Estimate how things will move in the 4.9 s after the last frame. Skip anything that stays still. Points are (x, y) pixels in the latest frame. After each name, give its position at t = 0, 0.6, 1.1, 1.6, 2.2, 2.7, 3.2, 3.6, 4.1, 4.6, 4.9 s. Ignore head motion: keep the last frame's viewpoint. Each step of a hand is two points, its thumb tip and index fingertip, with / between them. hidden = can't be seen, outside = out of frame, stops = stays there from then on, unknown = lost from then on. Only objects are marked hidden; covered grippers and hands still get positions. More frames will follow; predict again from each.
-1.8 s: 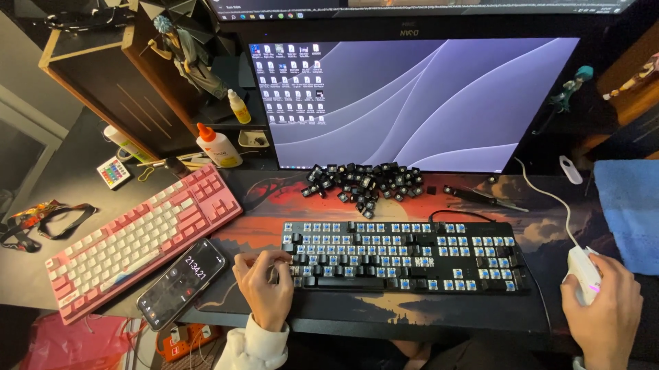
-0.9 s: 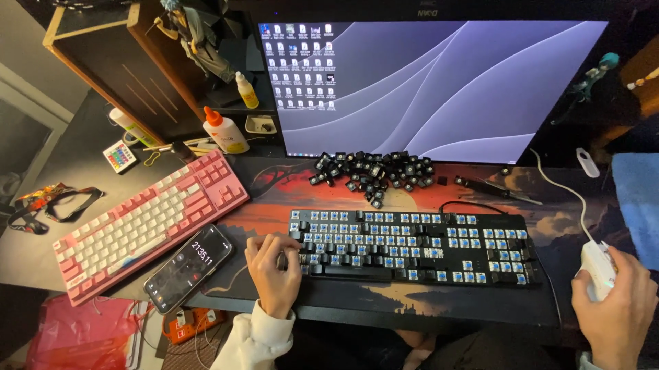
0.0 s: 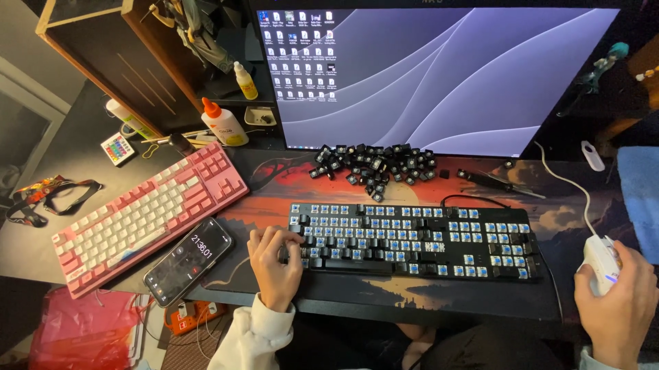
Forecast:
right hand: (589, 270)/(619, 243) (591, 267)/(613, 242) (592, 267)/(610, 242) (592, 267)/(613, 241) (590, 267)/(624, 245) (591, 269)/(621, 261) (591, 266)/(618, 242) (592, 267)/(613, 242) stops

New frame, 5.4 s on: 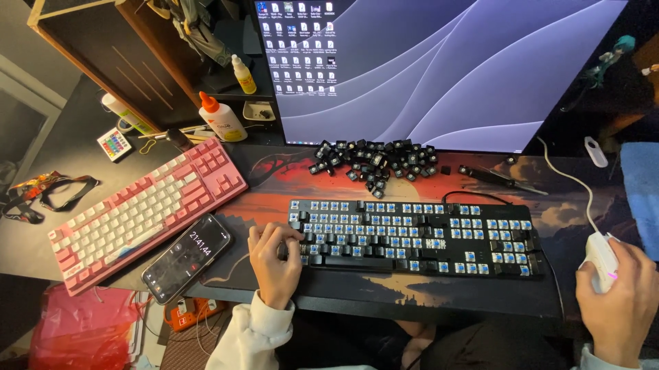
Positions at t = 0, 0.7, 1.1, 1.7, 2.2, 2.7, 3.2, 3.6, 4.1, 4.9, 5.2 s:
right hand: (594, 265)/(613, 241) (594, 265)/(613, 240) (594, 266)/(613, 240) (593, 266)/(613, 240) (593, 267)/(620, 251) (594, 266)/(616, 241) (594, 265)/(614, 240) (592, 266)/(620, 243) (597, 263)/(620, 242) (594, 264)/(616, 242) (593, 264)/(615, 242)

